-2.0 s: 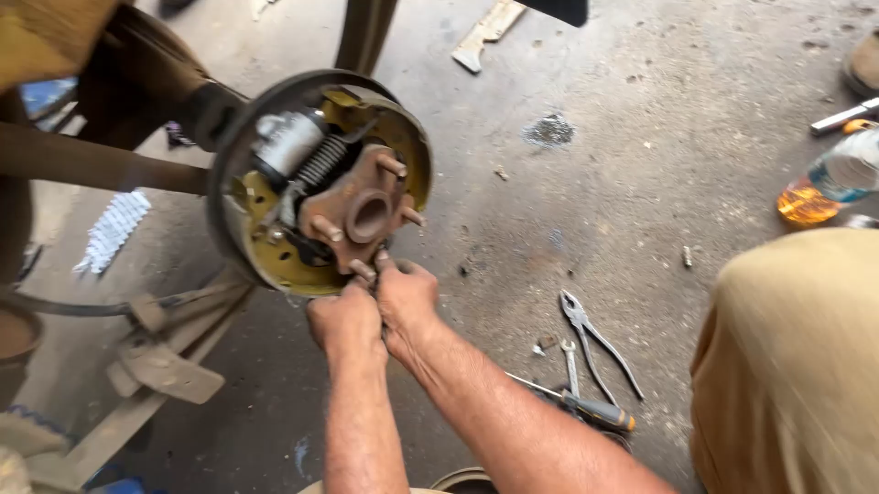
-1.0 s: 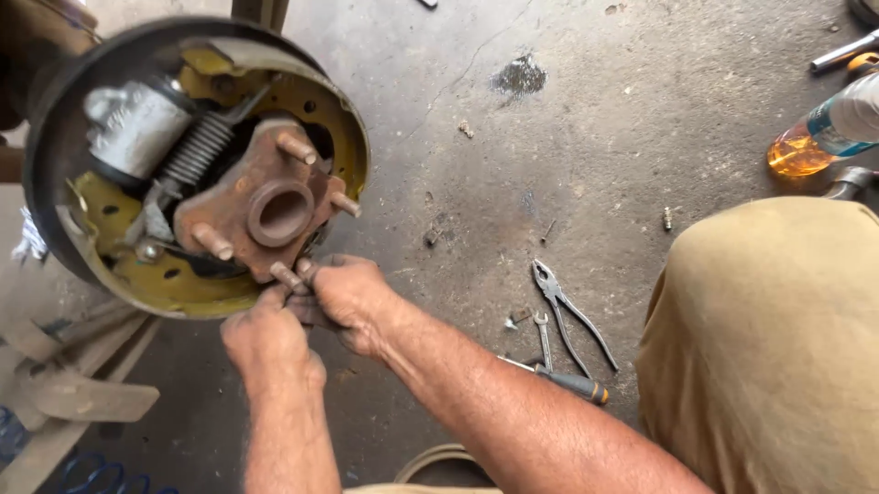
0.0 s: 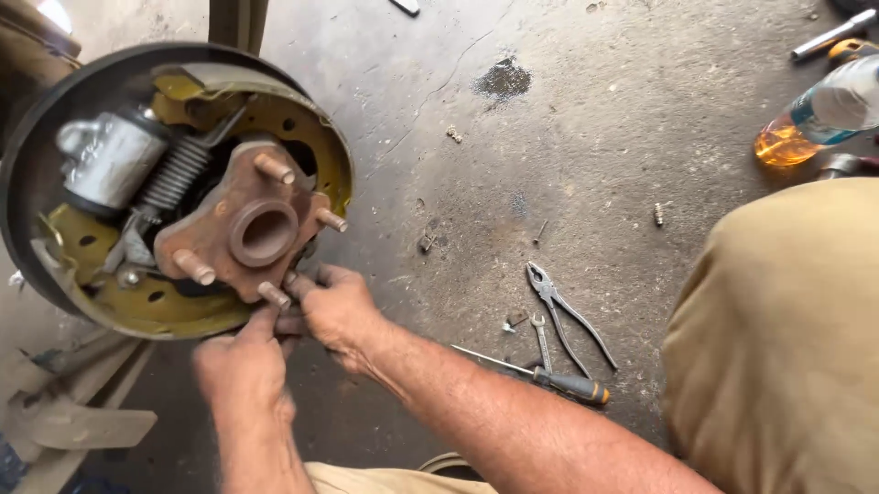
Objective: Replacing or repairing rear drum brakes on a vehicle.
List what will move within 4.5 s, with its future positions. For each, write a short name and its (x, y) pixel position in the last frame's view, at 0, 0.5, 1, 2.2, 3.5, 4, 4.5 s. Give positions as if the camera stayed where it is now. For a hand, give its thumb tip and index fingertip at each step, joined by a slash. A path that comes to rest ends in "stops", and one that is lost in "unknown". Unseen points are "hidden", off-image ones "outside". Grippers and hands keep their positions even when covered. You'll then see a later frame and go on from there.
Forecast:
yellow brake shoe with adjuster lever: (121, 301) (123, 304) (127, 306) (122, 311) (172, 303) (164, 295) (188, 289)
left hand: (275, 297)/(273, 301) (273, 297)/(228, 293) (276, 300)/(222, 297) (64, 319)/(31, 314) (80, 290)/(84, 275) (56, 282)/(101, 282) (84, 287)/(99, 279)
right hand: (286, 273)/(282, 282) (305, 244)/(309, 217) (339, 234)/(326, 224) (376, 39)/(284, 96) outside outside/(222, 35) outside/(231, 18)

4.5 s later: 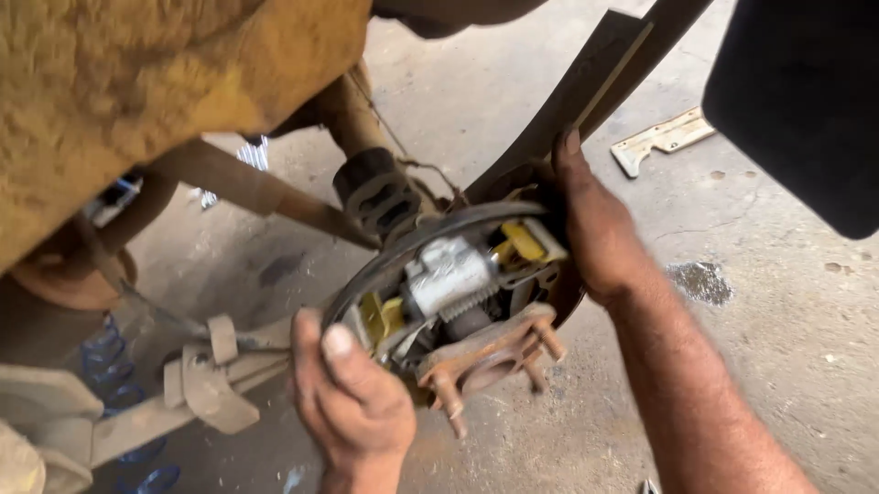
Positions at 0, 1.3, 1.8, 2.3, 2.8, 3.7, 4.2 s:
yellow brake shoe with adjuster lever: (385, 354) (366, 357) (366, 357) (366, 381) (372, 366) (357, 384) (357, 384)
left hand: (340, 328)/(336, 313) (194, 341)/(243, 309) (223, 340)/(266, 329) (316, 320)/(367, 325) (315, 287)/(344, 295) (239, 299)/(300, 285) outside/(100, 389)
right hand: (582, 133)/(545, 168) (678, 118)/(608, 125) (659, 181)/(574, 194) (603, 208)/(523, 232) (588, 211)/(540, 219) (662, 237)/(602, 257) (812, 435)/(714, 388)

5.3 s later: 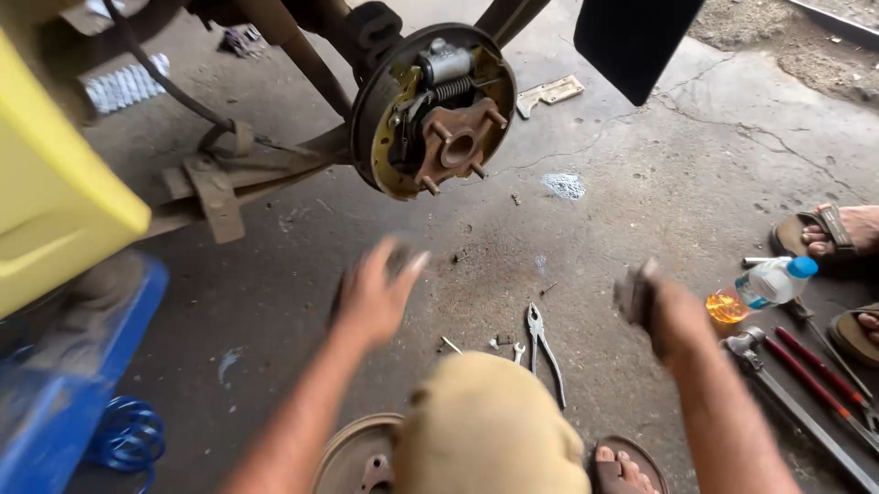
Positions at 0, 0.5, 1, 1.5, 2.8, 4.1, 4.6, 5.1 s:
left hand: (426, 259)/(406, 244) (446, 351)/(437, 345) (435, 342)/(429, 342) (372, 253)/(367, 262) (333, 115)/(339, 114) (338, 103)/(345, 103) (333, 109)/(344, 100) (333, 107)/(352, 94)
right hand: (653, 263)/(628, 276) (513, 339)/(512, 329) (489, 345)/(493, 329) (504, 343)/(500, 329) (506, 345)/(514, 337) stops

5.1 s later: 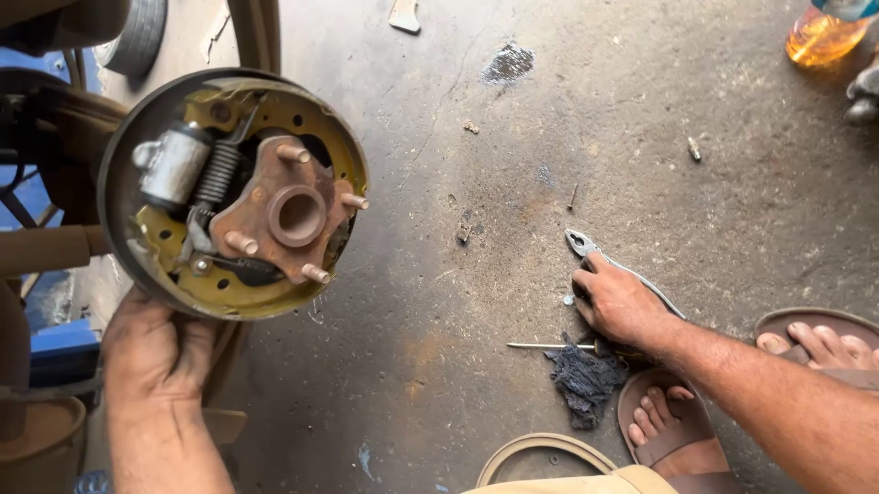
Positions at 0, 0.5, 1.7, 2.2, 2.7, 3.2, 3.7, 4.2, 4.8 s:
small metal hold-down clip: hidden hidden hidden hidden hidden hidden (246, 313) (219, 308) (217, 303)
left hand: (176, 281)/(182, 249) (178, 282)/(185, 258) (163, 335)/(189, 284) (248, 321)/(197, 277) (252, 313)/(197, 272) (244, 316)/(187, 273) (250, 315)/(197, 273) stops
right hand: (575, 301)/(580, 287) (573, 302)/(582, 288) (556, 274)/(553, 270) (222, 295)/(261, 285) (259, 269)/(270, 286) (358, 349)/(346, 319) (263, 325)/(242, 301) (243, 318)/(208, 300) (231, 309)/(214, 299)

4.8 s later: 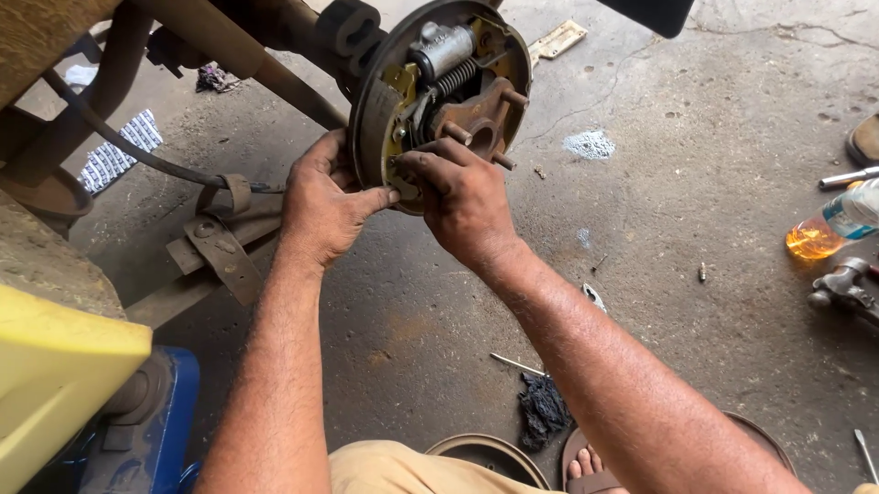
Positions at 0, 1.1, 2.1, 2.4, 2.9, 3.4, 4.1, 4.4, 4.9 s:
screwdriver with gray and orange handle: (536, 372) (536, 372) (584, 280) (566, 266) (518, 269) (521, 271) (515, 259) (508, 249) (526, 248)
left hand: (396, 194)/(373, 144) (398, 176)/(373, 142) (396, 181)/(374, 149) (392, 178)/(368, 146) (396, 180)/(375, 149) (399, 179)/(376, 148) (400, 178)/(379, 150) (398, 178)/(375, 146) (410, 181)/(365, 143)
right hand: (402, 180)/(398, 164) (477, 210)/(480, 191) (600, 319)/(614, 301) (604, 330)/(584, 281) (540, 310)/(539, 258) (546, 294)/(528, 266) (535, 304)/(526, 256) (538, 315)/(514, 253) (570, 283)/(553, 263)

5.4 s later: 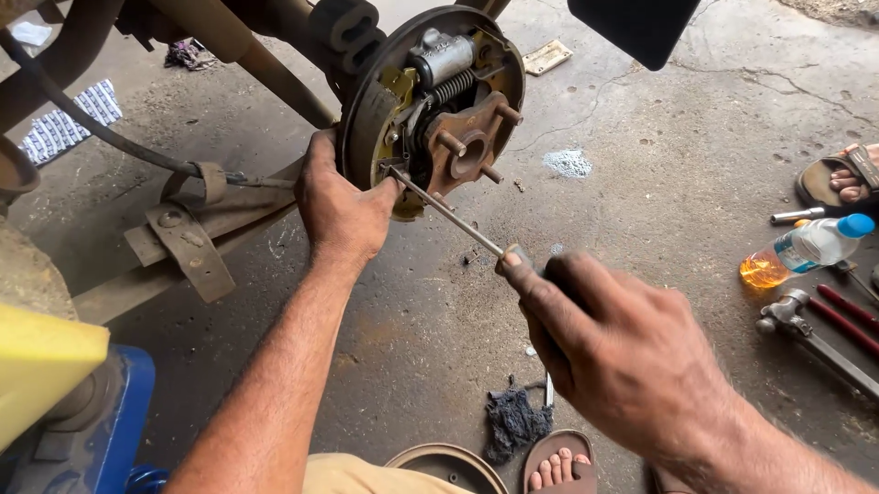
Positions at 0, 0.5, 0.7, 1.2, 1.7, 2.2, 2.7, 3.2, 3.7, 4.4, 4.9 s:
screwdriver with gray and orange handle: (504, 258) (489, 279) (494, 268) (528, 243) (639, 243) (604, 267) (549, 254) (496, 268) (518, 238) (669, 372) (678, 360)
left hand: (398, 176)/(359, 138) (398, 178)/(359, 135) (397, 185)/(353, 135) (400, 181)/(356, 132) (407, 168)/(331, 111) (416, 170)/(333, 119) (363, 166)/(437, 168) (350, 170)/(408, 172) (349, 163)/(416, 160) (398, 177)/(319, 115) (388, 190)/(321, 133)
right hand: (531, 318)/(511, 258) (509, 335)/(505, 301) (523, 317)/(513, 282) (587, 242)/(559, 242) (699, 263)/(681, 272) (631, 291)/(607, 274) (568, 307)/(561, 240) (523, 327)/(507, 257) (561, 293)/(533, 236) (686, 407)/(686, 385) (673, 382)/(687, 351)

